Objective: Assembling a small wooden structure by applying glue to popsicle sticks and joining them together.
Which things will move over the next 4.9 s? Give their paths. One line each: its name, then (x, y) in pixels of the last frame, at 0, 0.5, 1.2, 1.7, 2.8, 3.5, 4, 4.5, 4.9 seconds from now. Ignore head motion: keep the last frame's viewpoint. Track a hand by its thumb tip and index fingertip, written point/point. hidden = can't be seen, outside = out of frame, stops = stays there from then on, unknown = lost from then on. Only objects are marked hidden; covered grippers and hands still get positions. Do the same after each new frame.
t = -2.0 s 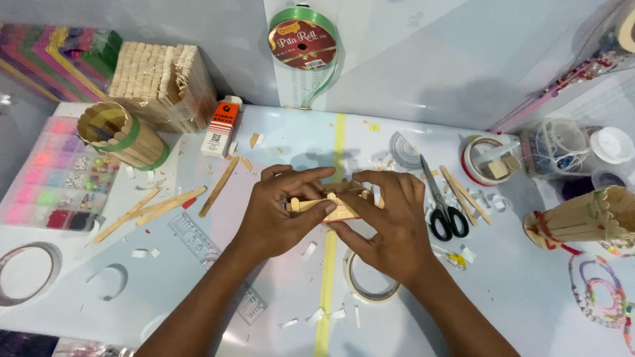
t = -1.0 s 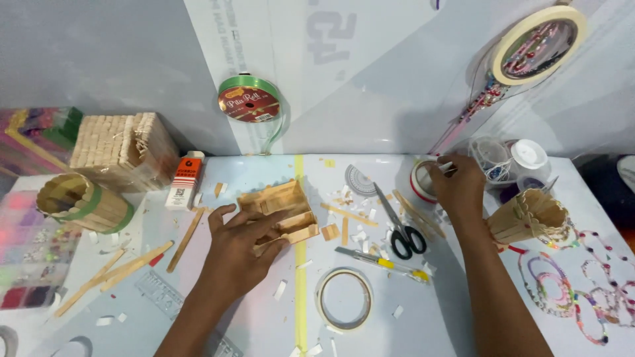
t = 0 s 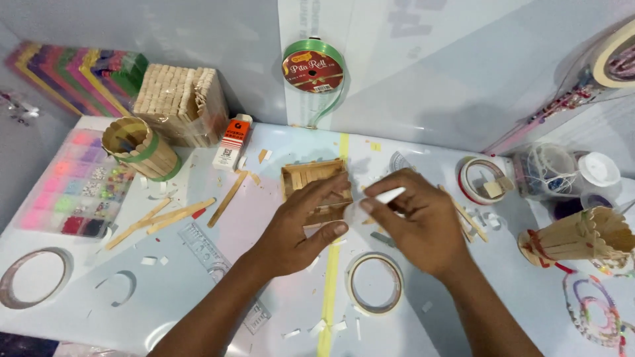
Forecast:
small white glue bottle: (365, 206) (319, 204) (288, 179) (291, 169) (283, 167) (278, 166) (274, 185) (270, 191) (268, 185)
white conical glue cap: (391, 194) (341, 188) (298, 157) (309, 156) (296, 153) (285, 149) (294, 173) (293, 182) (287, 173)
narrow popsicle-stick panel: (330, 203) (330, 203) (330, 203) (312, 207) (311, 203) (311, 201) (313, 202) (313, 200) (333, 177)
left hand: (343, 225)/(346, 177) (322, 211)/(334, 209) (295, 182)/(309, 179) (304, 177)/(299, 165) (300, 169)/(296, 158) (291, 164)/(291, 157) (292, 204)/(292, 187) (287, 206)/(289, 197) (293, 201)/(291, 185)
right hand: (368, 201)/(367, 193) (323, 196)/(321, 193) (327, 173)/(322, 167) (320, 213)/(321, 212) (315, 206)/(317, 207) (315, 203)/(314, 203) (319, 208)/(321, 205) (319, 204)/(317, 202) (350, 183)/(348, 176)

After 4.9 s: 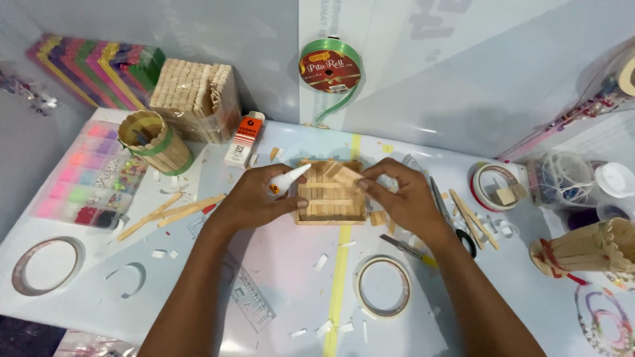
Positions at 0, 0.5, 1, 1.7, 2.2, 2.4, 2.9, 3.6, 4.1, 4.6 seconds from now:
small white glue bottle: (281, 183) (292, 174) (338, 202) (345, 260) (353, 247) (350, 261) (349, 254) (352, 257) (361, 265) (354, 268)
white conical glue cap: (300, 172) (303, 155) (339, 175) (345, 228) (348, 229) (350, 238) (346, 234) (344, 243) (357, 239) (352, 238)
narrow popsicle-stick panel: (345, 178) (385, 207) stops
left hand: (305, 200)/(303, 184) (303, 178)/(314, 163) (342, 200)/(353, 191) (345, 228)/(355, 253) (360, 237)/(363, 229) (350, 238)/(377, 243) (355, 242)/(363, 239) (356, 251)/(354, 241) (347, 244)/(380, 241) (354, 236)/(363, 261)
right hand: (363, 184)/(361, 177) (388, 203)/(390, 197) (357, 230)/(362, 192) (350, 255)/(337, 219) (348, 246)/(340, 225) (351, 258)/(329, 224) (348, 252)/(325, 225) (343, 256)/(331, 255) (359, 252)/(338, 259) (352, 258)/(352, 281)

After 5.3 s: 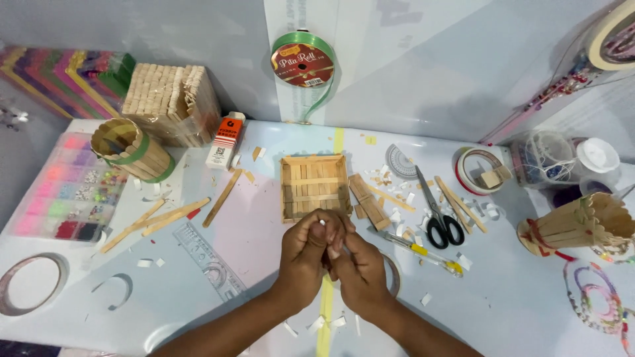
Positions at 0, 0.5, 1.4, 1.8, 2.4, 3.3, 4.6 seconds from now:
square popsicle-stick tray: (315, 187) (315, 187) (315, 187) (315, 187) (315, 187) (315, 187) (328, 194)
small white glue bottle: (327, 250) (341, 254) (323, 241) (337, 234) (359, 237) (354, 227) (394, 197)
white conical glue cap: (322, 224) (335, 220) (311, 212) (288, 185) (271, 187) (252, 190) (252, 190)
left hand: (323, 220)/(333, 244) (330, 224)/(355, 247) (313, 214)/(326, 236) (293, 187)/(312, 197) (253, 219)/(258, 222) (324, 217)/(328, 195) (329, 230)/(328, 225)
right hand: (335, 247)/(331, 261) (346, 245)/(322, 215) (327, 242)/(326, 256) (335, 235)/(320, 232) (366, 225)/(338, 219) (342, 241)/(324, 230) (380, 197)/(369, 184)

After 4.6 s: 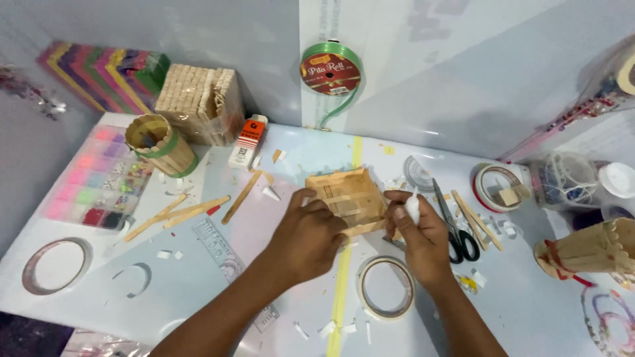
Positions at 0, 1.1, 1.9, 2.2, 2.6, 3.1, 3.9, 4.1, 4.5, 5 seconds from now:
small white glue bottle: (412, 209) (399, 211) (391, 216) (388, 218) (387, 218) (386, 219) (385, 219) (389, 217) stops
left hand: (345, 237)/(344, 231) (328, 207)/(335, 199) (328, 199)/(333, 194) stops
right hand: (398, 208)/(388, 194) (393, 220)/(391, 192) (385, 219)/(384, 203) (382, 221)/(381, 205) (379, 222)/(380, 205) (380, 224)/(377, 208) (379, 223)/(378, 209) (382, 221)/(382, 207) stops

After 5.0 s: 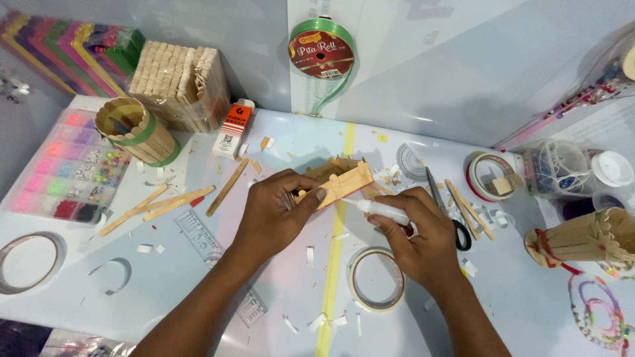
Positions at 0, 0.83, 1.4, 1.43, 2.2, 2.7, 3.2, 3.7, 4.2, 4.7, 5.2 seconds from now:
square popsicle-stick tray: (330, 182) (330, 182) (330, 182) (330, 182) (337, 196) (341, 198) (340, 198) (340, 198) (342, 198) (327, 185) (306, 167)
small white glue bottle: (383, 210) (382, 211) (381, 211) (382, 211) (406, 212) (403, 212) (403, 214) (404, 214) (405, 213) (420, 205) (375, 199)
left hand: (319, 193)/(324, 189) (318, 192)/(323, 188) (316, 194)/(323, 188) (317, 193)/(322, 188) (318, 192)/(325, 200) (339, 225)/(341, 184) (342, 219)/(342, 188) (342, 219)/(341, 189) (342, 217)/(340, 189) (331, 206)/(327, 176) (311, 185)/(301, 154)
right hand: (374, 213)/(375, 198) (374, 213)/(375, 198) (373, 213)/(374, 198) (375, 212)/(376, 196) (364, 225)/(382, 183) (366, 219)/(376, 184) (368, 217)/(377, 185) (365, 218)/(376, 185) (367, 219)/(377, 185) (387, 201)/(401, 169) (371, 201)/(359, 198)

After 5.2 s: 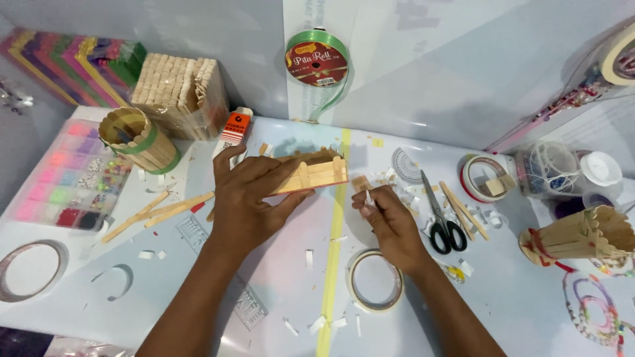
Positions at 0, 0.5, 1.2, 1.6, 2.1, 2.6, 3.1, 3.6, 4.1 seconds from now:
small white glue bottle: (371, 202) (349, 210) (336, 200) (327, 196) (328, 198) (327, 201) hidden hidden hidden
left hand: (308, 190)/(299, 160) (310, 192)/(304, 165) (307, 190)/(297, 161) (301, 186)/(292, 157) (307, 191)/(300, 163) (309, 194)/(303, 166) (315, 199)/(309, 171) stops
right hand: (368, 204)/(356, 202) (346, 212)/(337, 203) (336, 203)/(325, 196) (324, 202)/(316, 186) (327, 210)/(323, 186) (322, 211)/(317, 189) (323, 213)/(318, 187) (324, 212)/(317, 186) (327, 215)/(322, 193)

